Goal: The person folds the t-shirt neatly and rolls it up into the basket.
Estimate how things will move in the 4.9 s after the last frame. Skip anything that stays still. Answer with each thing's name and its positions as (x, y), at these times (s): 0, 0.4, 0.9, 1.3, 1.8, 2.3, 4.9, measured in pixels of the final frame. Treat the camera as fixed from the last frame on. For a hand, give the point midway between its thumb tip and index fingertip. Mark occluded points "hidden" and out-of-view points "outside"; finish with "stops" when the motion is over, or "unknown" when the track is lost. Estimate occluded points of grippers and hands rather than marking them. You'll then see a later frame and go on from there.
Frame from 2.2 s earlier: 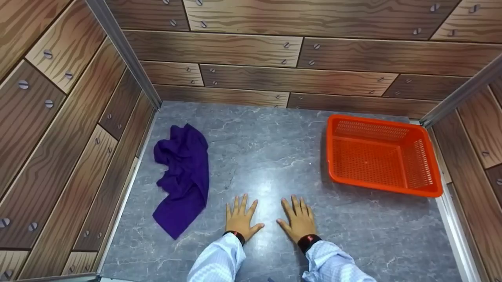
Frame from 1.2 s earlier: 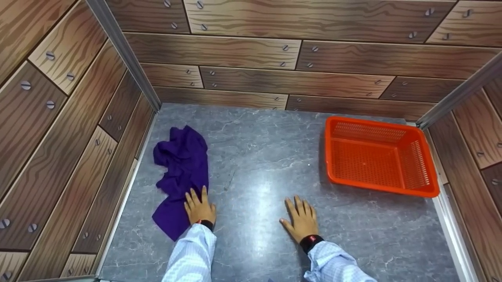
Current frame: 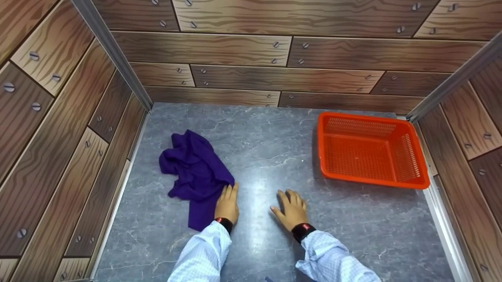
purple t-shirt: (198, 177) (212, 178) (225, 181) (228, 182) (230, 182) (233, 184) (259, 192)
left hand: (244, 195) (258, 197) (275, 198) (268, 195) (210, 199) (217, 204) (201, 212)
right hand: (282, 201) (272, 204) (269, 208) (268, 203) (270, 200) (276, 196) (320, 224)

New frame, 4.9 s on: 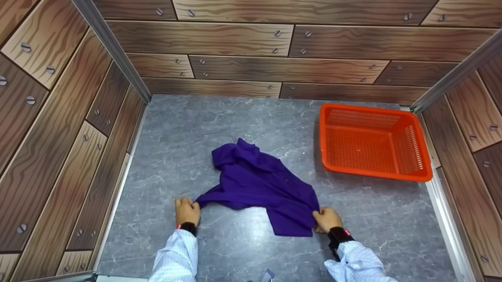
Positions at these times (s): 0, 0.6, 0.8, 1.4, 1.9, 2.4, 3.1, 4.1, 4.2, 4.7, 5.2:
purple t-shirt: (260, 185) (258, 186) (257, 186) (256, 189) (252, 190) (252, 189) (251, 191) (246, 190) (246, 190) (246, 194) (247, 194)
left hand: (202, 206) (217, 186) (231, 189) (235, 215) (231, 192) (230, 184) (227, 189) (182, 184) (180, 188) (194, 186) (210, 185)
right hand: (321, 216) (297, 179) (281, 179) (279, 184) (282, 173) (284, 165) (287, 168) (316, 164) (315, 166) (307, 169) (300, 162)

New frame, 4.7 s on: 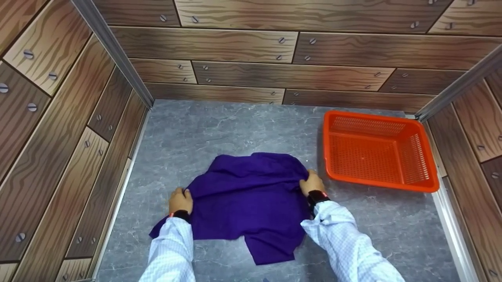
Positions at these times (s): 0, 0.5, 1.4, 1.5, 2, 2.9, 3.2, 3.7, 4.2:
purple t-shirt: (248, 202) (249, 202) (247, 208) (245, 208) (243, 208) (245, 188) (239, 186) (243, 185) (248, 177)
left hand: (196, 193) (212, 192) (228, 196) (225, 192) (229, 191) (192, 160) (223, 188) (236, 202) (244, 196)
right hand: (310, 178) (303, 170) (274, 209) (273, 205) (263, 195) (311, 136) (291, 173) (288, 207) (295, 193)

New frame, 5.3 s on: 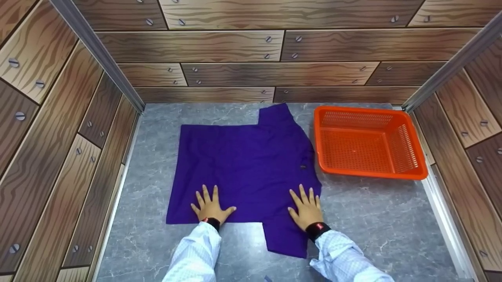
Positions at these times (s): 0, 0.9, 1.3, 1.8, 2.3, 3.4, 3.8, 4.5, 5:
purple t-shirt: (248, 175) (248, 175) (248, 175) (248, 176) (247, 174) (247, 157) stops
left hand: (234, 199) (184, 211) (186, 217) (185, 220) (181, 210) (182, 175) (190, 175) (191, 182) (192, 184)
right hand: (296, 201) (315, 214) (309, 228) (311, 244) (312, 223) (306, 160) (307, 164) (307, 183) (302, 170)

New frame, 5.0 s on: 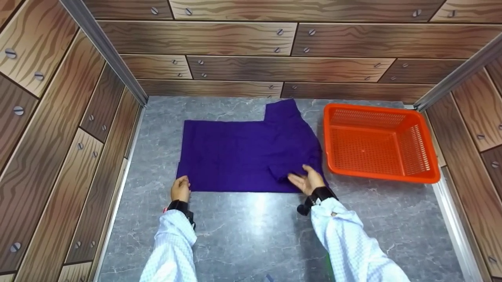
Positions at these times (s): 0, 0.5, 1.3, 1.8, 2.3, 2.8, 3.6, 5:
purple t-shirt: (253, 154) (253, 155) (254, 161) (257, 174) (258, 177) (257, 179) (257, 191) (258, 197)
left hand: (196, 181) (198, 181) (214, 199) (216, 212) (227, 193) (231, 193) (230, 204) (220, 198)
right hand: (309, 169) (302, 167) (304, 197) (307, 215) (302, 200) (302, 192) (303, 205) (309, 198)

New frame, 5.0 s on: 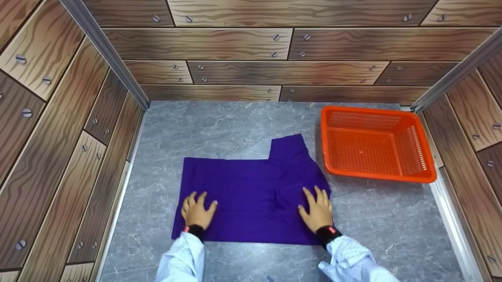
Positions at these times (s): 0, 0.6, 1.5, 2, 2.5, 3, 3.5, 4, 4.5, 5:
left hand: (219, 199) (202, 184) (203, 183) (198, 174) (200, 170) (206, 172) (210, 180) (218, 195) (220, 192) (210, 186)
right hand: (308, 198) (310, 176) (313, 169) (316, 162) (311, 159) (307, 161) (302, 171) (294, 170) (291, 167) (310, 169)

